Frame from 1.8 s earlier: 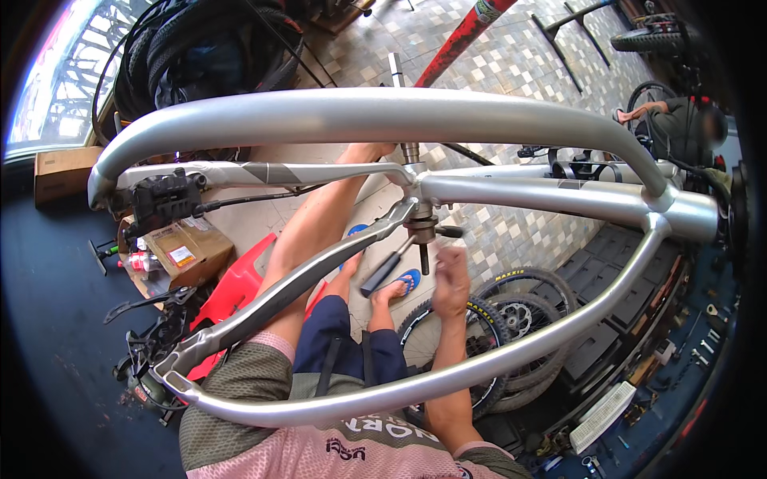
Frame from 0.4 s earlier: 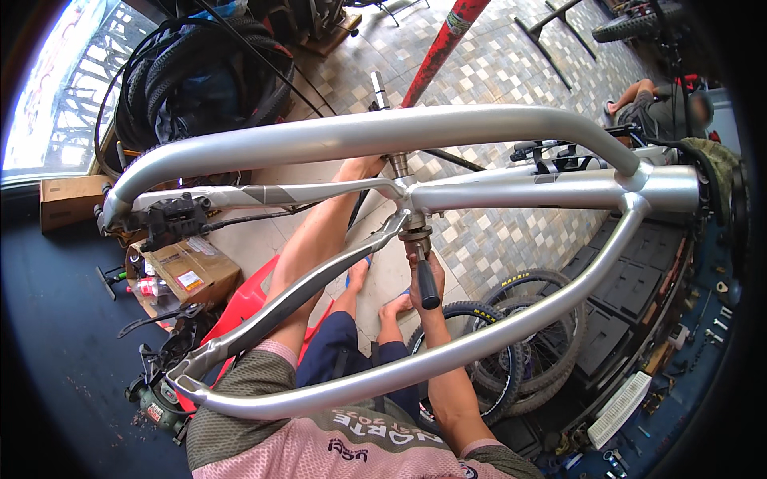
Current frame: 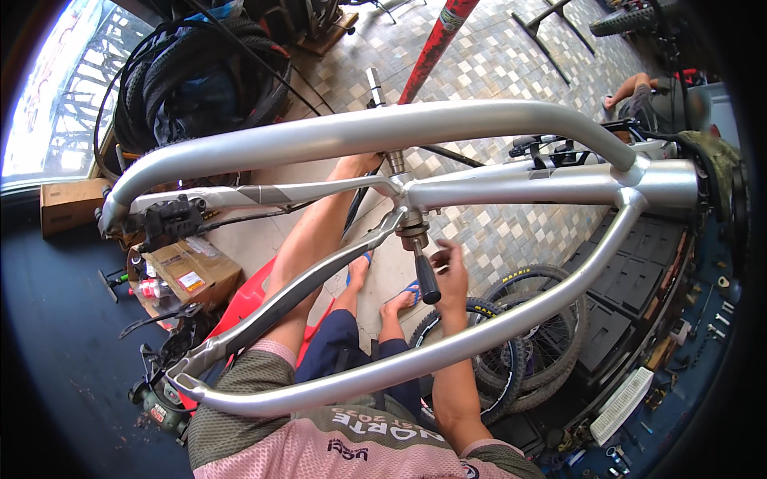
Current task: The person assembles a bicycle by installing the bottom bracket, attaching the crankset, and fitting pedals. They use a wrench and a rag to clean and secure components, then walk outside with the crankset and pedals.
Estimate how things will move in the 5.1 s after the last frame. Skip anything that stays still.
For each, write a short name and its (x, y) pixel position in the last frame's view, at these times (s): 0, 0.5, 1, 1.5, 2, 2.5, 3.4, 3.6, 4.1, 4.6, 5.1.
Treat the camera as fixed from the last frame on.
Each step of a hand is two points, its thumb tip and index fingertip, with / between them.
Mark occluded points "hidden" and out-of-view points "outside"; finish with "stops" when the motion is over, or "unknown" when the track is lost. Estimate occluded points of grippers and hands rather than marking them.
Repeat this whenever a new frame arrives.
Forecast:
steel bearing press with two black handles: (411, 223) (415, 227) (416, 228) (418, 228) (413, 227) (413, 226) (414, 228) (415, 228) (413, 225) (406, 193) (408, 198)
round steel press adapter: (394, 159) hidden hidden hidden hidden hidden hidden hidden (399, 138) (400, 150) (401, 158)
left hand: (393, 117)/(396, 117) (399, 113)/(401, 118) (400, 117)/(403, 124) (401, 117)/(403, 126) (396, 112)/(399, 123) (400, 109)/(401, 126) (402, 108)/(402, 126) (402, 106)/(403, 126) (404, 109)/(405, 129) (413, 122)/(411, 132) (409, 133)/(405, 140)
right hand: (424, 255)/(435, 245) (381, 299)/(373, 274) (387, 293)/(382, 280) (413, 259)/(418, 243) (453, 278)/(462, 251) (377, 291)/(372, 273) (362, 259)/(362, 261) (363, 254)/(363, 258) (424, 268)/(410, 284) (405, 282)/(429, 257) (467, 262)/(466, 248)

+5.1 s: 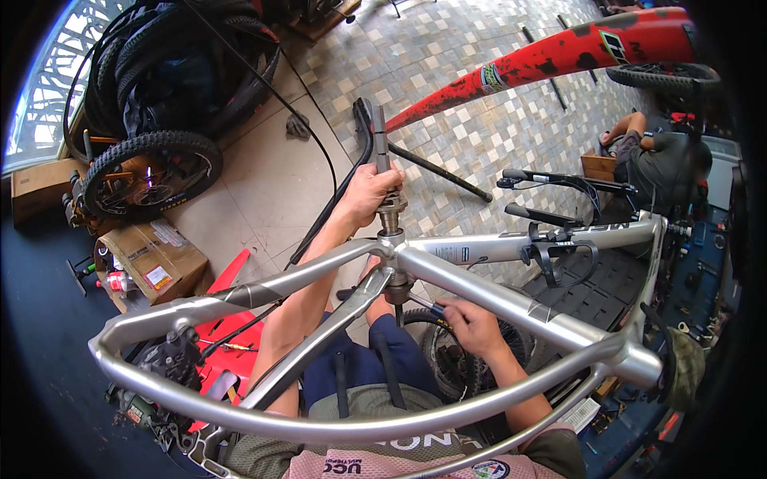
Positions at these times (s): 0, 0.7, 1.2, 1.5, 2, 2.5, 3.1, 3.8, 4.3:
steel bearing press with two black handles: (393, 245) (394, 250) (393, 248) (391, 247) (395, 247) (393, 240) (390, 238) (394, 263) (395, 277)
round steel press adapter: (391, 201) (387, 196) (388, 196) (386, 195) (389, 193) (390, 185) stops
left hand: (403, 174)/(398, 181) (363, 146)/(394, 182) (376, 155)/(392, 174) (376, 155)/(392, 173) (376, 152)/(391, 170) (374, 140)/(389, 161) (401, 172)/(381, 180) (404, 168)/(379, 178) (394, 162)/(371, 169)
right hand: (444, 314)/(443, 298) (437, 280)/(440, 275) (424, 269)/(429, 258) (408, 271)/(411, 257) (389, 270)/(394, 254) (404, 274)/(405, 257) (382, 283)/(383, 278) (429, 306)/(442, 286) (412, 332)/(427, 303)

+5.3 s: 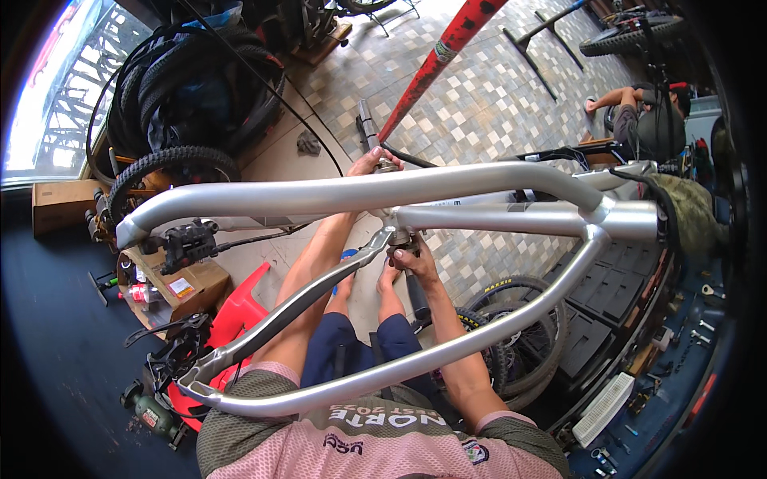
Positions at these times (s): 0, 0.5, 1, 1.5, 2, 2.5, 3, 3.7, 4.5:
steel bearing press with two black handles: (399, 234) (406, 275) (416, 383) (427, 418) (461, 452) (489, 449) (507, 436) (442, 455) outside
round steel press adapter: (385, 165) (380, 157) (334, 233) (450, 318) (519, 393) (549, 389) (536, 410) (457, 438) outside
left hand: (376, 145)/(389, 154) (368, 116)/(383, 123) (328, 200)/(334, 213) (459, 297)/(452, 301) (547, 384)/(534, 381) (577, 382)/(561, 378) (562, 399)/(551, 397) (438, 438)/(459, 437) outside
right hand: (397, 251)/(396, 231) (401, 313)/(409, 292) (410, 415)/(421, 402) (409, 456)/(421, 444) (427, 477)/(442, 466) (446, 474)/(466, 471) (484, 449)/(512, 443) (432, 474)/(435, 464) outside

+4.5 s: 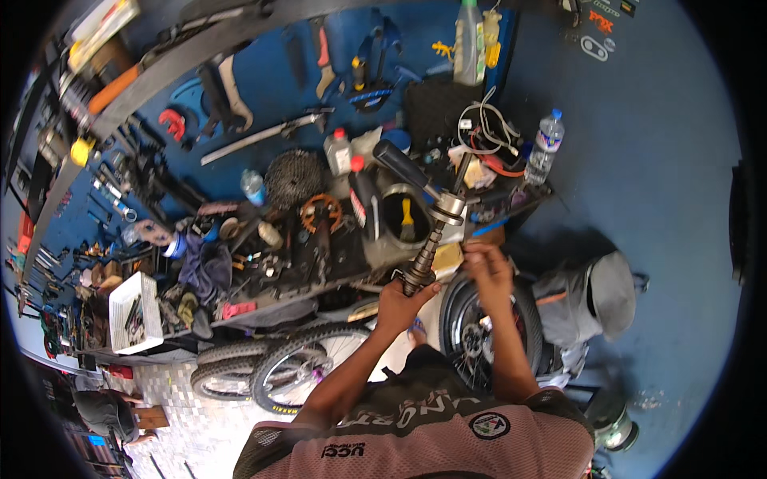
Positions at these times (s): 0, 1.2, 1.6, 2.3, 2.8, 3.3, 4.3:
steel bearing press with two black handles: (434, 237) (422, 60) (421, 65) (422, 61) (423, 62) (424, 60) (419, 70)
round steel press adapter: (415, 278) (421, 85) (422, 90) (424, 84) (429, 87) (429, 86) (420, 105)
left hand: (434, 288)/(420, 288) (436, 83)/(432, 97) (436, 88)/(433, 100) (441, 81)/(437, 91) (441, 83)/(438, 95) (441, 81)/(437, 95) (433, 109)/(414, 109)
right hand: (474, 256)/(472, 250) (417, 57)/(415, 52) (418, 64)/(415, 58) (416, 46)/(414, 43) (433, 43)/(436, 45) (440, 30)/(444, 29) (435, 62)/(437, 55)

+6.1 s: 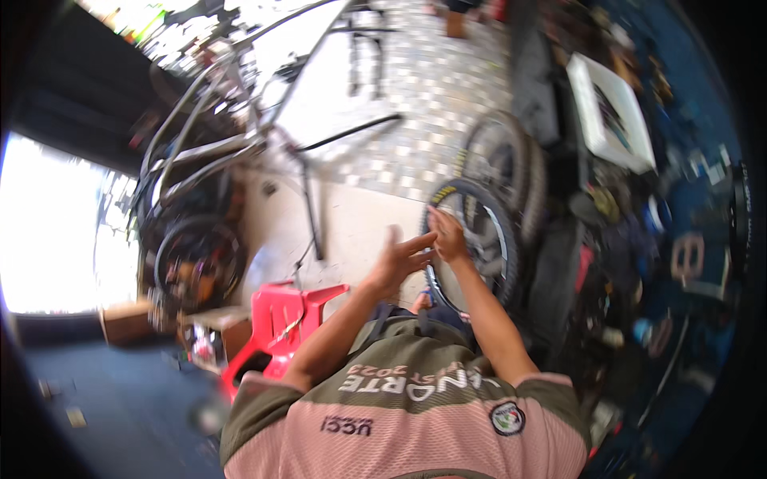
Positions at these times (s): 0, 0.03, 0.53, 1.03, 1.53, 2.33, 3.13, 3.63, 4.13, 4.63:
left hand: (397, 225)/(444, 241) (390, 226)/(440, 243) (455, 228)/(455, 229) (462, 250)/(458, 246) (448, 250)/(445, 243) (370, 283)/(364, 280) (372, 278)/(363, 273) (296, 237)/(287, 231) (222, 154)/(216, 154) (221, 150)/(217, 152)
right hand: (431, 218)/(431, 208) (437, 222)/(440, 210) (545, 278)/(557, 269) (584, 315)/(594, 309) (620, 246)/(635, 242) (644, 190)/(653, 199) (647, 196)/(660, 204) (569, 149)/(584, 142) (285, 183)/(280, 161) (284, 170)/(274, 151)

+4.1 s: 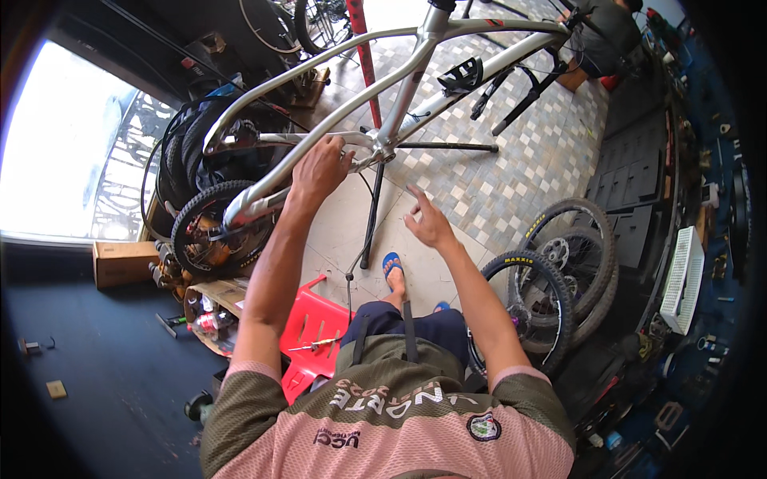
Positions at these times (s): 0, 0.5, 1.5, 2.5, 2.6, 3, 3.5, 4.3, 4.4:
silver bicycle frame: (395, 114) (393, 116) (397, 113) (399, 116) (395, 116) (383, 120) (361, 100) stops
left hand: (351, 155)/(339, 147) (350, 147)/(337, 143) (346, 153)/(333, 151) (350, 155)/(341, 153) (352, 152)/(345, 149) (338, 134)/(328, 133) (302, 147)/(301, 154) (298, 159)/(300, 163) (298, 159)/(299, 162)
right hand: (408, 220)/(412, 189) (400, 190)/(396, 162) (401, 176)/(393, 166) (418, 166)/(418, 145) (411, 126)/(409, 90) (195, 65)/(183, 68) (350, 110)/(340, 123) (391, 125)/(381, 139) (391, 125)/(381, 139)

